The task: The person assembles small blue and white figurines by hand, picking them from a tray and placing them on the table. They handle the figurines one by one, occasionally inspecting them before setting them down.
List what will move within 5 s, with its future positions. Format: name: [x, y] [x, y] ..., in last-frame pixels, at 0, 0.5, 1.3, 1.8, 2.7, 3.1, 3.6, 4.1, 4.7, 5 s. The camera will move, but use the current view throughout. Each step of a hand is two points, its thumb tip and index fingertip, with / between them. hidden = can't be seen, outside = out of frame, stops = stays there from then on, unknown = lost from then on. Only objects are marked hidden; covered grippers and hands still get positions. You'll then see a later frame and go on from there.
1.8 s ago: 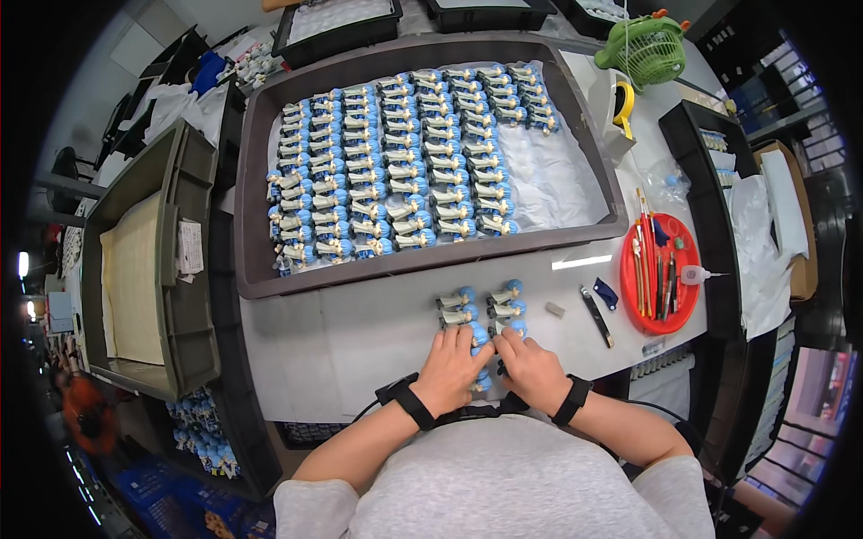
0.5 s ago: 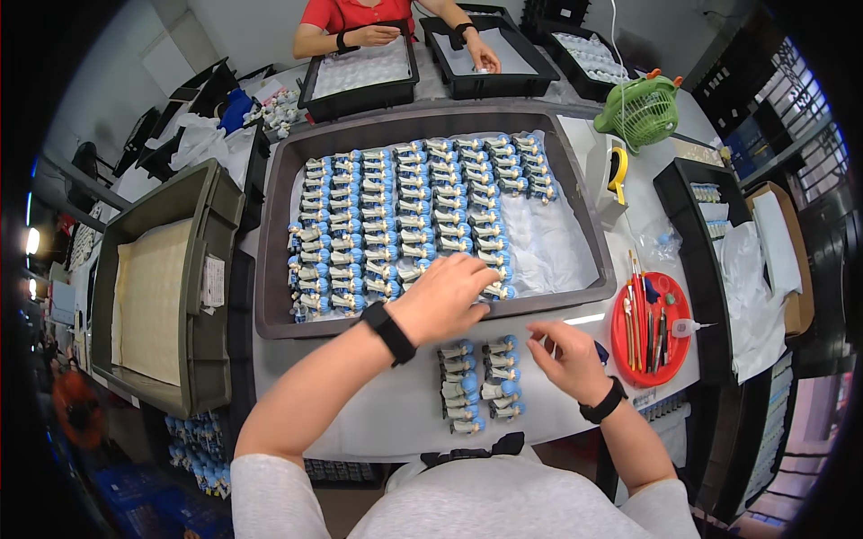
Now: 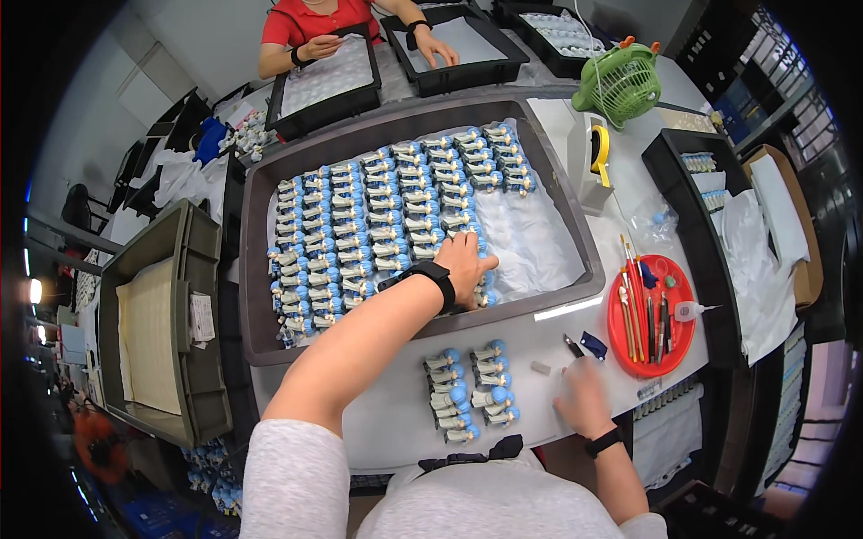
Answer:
bunch of blue-haired figurines: [475, 274] [475, 273] [488, 380] stops
small bunch of blue-haired figurines: [457, 209] [457, 209] [457, 209] [457, 209] [464, 215] [461, 218] [451, 386] stops
left hand: [472, 311]/[488, 267] [467, 307]/[489, 267] [482, 424]/[504, 385] [487, 420]/[516, 377] [465, 246]/[474, 207] [466, 250]/[468, 208] [462, 412]/[467, 370] [467, 337]/[480, 295] [428, 315]/[450, 261] [424, 312]/[448, 260]
right hand: [560, 403]/[567, 370] [554, 393]/[565, 363] [557, 387]/[566, 364] [546, 393]/[552, 371] [576, 399]/[582, 380] [572, 401]/[577, 383] [561, 399]/[564, 379] [564, 401]/[568, 383] stops

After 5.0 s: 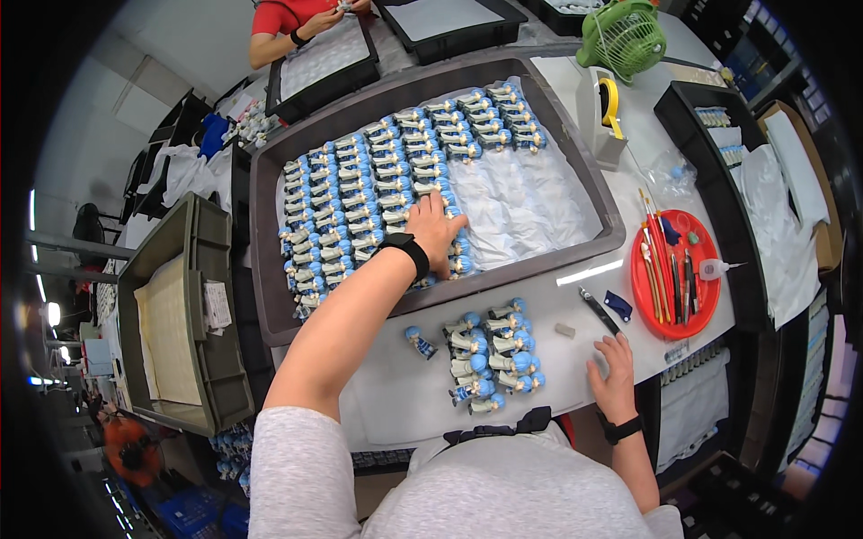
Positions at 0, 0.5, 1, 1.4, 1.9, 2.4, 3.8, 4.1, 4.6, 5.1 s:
bunch of blue-haired figurines: [445, 243] [435, 244] [415, 386] [433, 396] stops
bunch of blue-haired figurines: [410, 257] [410, 257] [410, 257] [410, 257] [411, 251] [411, 250] [427, 368] [426, 365] [425, 372] [425, 372]
left hand: [443, 278]/[464, 223] [429, 292]/[442, 218] [420, 419]/[432, 375] [445, 349]/[451, 308] [410, 292]/[428, 238] [415, 290]/[426, 236] [427, 395]/[441, 351] [430, 413]/[433, 344] [428, 348]/[427, 331] [441, 322]/[433, 310]

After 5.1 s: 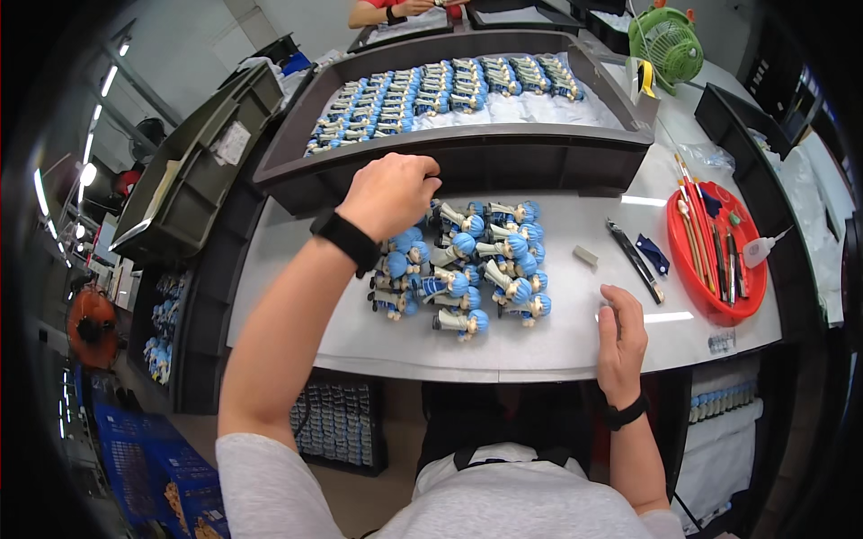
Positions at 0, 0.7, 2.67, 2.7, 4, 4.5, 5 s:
blue-haired figurine in white coat: [426, 209] [508, 356] [544, 336] [544, 336] [552, 344] [557, 350] [534, 343]
left hand: [438, 188]/[434, 183] [508, 364]/[512, 338] [526, 336]/[533, 304] [526, 336]/[533, 303] [534, 344]/[541, 315] [537, 343]/[547, 326] [521, 342]/[530, 314]
right hand: [607, 312]/[606, 292] [620, 304]/[618, 289] [541, 370]/[573, 316] [541, 370]/[573, 316] [547, 366]/[568, 325] [549, 366]/[561, 338] [557, 352]/[554, 330]

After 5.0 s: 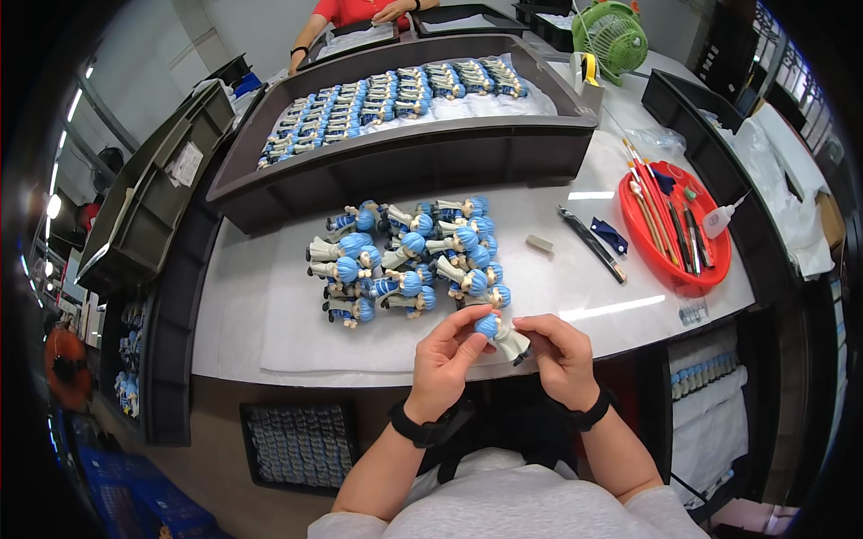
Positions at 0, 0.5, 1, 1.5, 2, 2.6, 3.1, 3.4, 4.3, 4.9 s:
bunch of blue-haired figurines: [347, 296] [347, 296] [347, 296] [347, 296] [347, 296] [347, 296] [352, 297] [353, 296] [357, 282] [361, 272]
bunch of blue-haired figurines: [341, 257] [341, 257] [341, 257] [341, 257] [341, 257] [341, 257] [344, 256] [348, 258] [354, 234] [354, 234]
blue-haired figurine in white coat: [500, 336] [487, 327] [711, 397] [663, 444] hidden hidden hidden hidden hidden hidden
blue-haired figurine in white coat: [395, 284] [395, 284] [395, 284] [395, 284] [395, 284] [395, 284] [395, 284] [395, 284] [395, 284] [462, 330]
left hand: [486, 336]/[492, 306] [465, 335]/[467, 302] [464, 333]/[470, 314] [461, 333]/[467, 317] [481, 345]/[488, 329] [461, 355]/[473, 337] [370, 312]/[358, 221] [372, 341]/[348, 227] [398, 306]/[396, 232] [470, 329]/[466, 289]
right hand: [525, 342]/[519, 319] [514, 346]/[507, 325] [703, 406]/[707, 400] [660, 450]/[665, 451] [678, 442]/[683, 437] [544, 353]/[542, 329] [506, 351]/[503, 334] [511, 364]/[498, 324] [509, 350]/[500, 321] [492, 369]/[492, 325]

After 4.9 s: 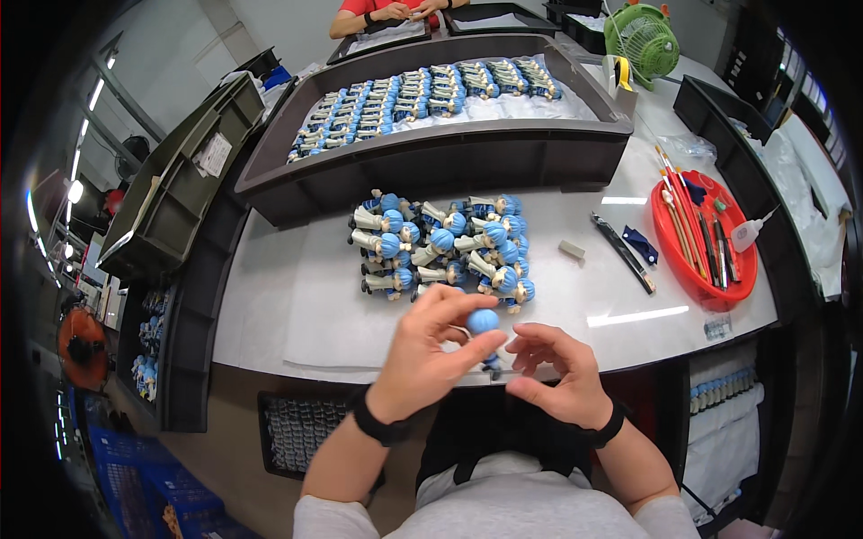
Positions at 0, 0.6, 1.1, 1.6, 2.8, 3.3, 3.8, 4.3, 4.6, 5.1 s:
blue-haired figurine in white coat: [485, 337] [515, 336] [512, 335] [510, 340] [509, 332] [510, 338] [514, 337] [516, 339] [515, 331] [519, 341]
small gray eraser block: [572, 249] [572, 249] [572, 249] [572, 249] [572, 249] [572, 249] [572, 249] [572, 249] [572, 247] [550, 320]
left hand: [493, 335]/[492, 294] [493, 321]/[503, 299] [490, 316]/[504, 297] [489, 323]/[503, 305] [485, 318]/[501, 298] [498, 332]/[503, 301] [500, 332]/[505, 300] [505, 334]/[511, 303] [527, 359]/[519, 298] [531, 373]/[525, 305]
right hand: [513, 376]/[515, 331] [541, 348]/[529, 314] [524, 366]/[531, 311] [514, 380]/[526, 321] [506, 366]/[530, 315] [506, 374]/[529, 318] [509, 370]/[531, 319] [554, 357]/[552, 315] [576, 256]/[575, 229] [560, 327]/[553, 311]

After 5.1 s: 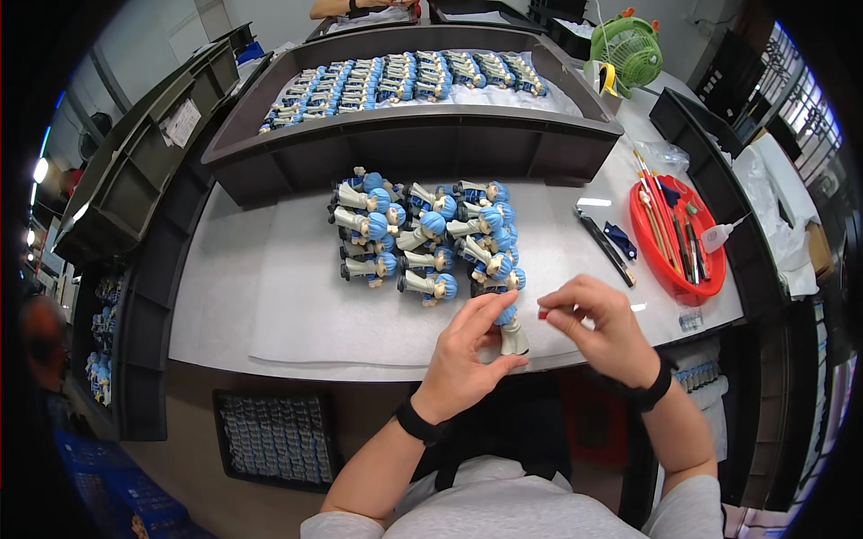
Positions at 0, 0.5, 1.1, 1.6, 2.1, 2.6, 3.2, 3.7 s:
blue-haired figurine in white coat: [510, 330] [513, 331] [513, 332] [514, 329] [707, 378] [651, 448] hidden hidden
small gray eraser block: [545, 309] [536, 330] [568, 259] [560, 264] stops
left hand: [522, 363]/[518, 293] [524, 361]/[516, 298] [527, 363]/[517, 301] [522, 362]/[508, 309] [484, 352]/[476, 288] [482, 347]/[486, 298] [505, 356]/[512, 319] [495, 357]/[492, 323]
right hand: [555, 315]/[548, 300] [539, 331]/[548, 305] [581, 282]/[571, 263] [523, 350]/[525, 309] [699, 391]/[709, 379] [649, 454]/[656, 451] [670, 390]/[672, 379] [393, 312]/[364, 297]

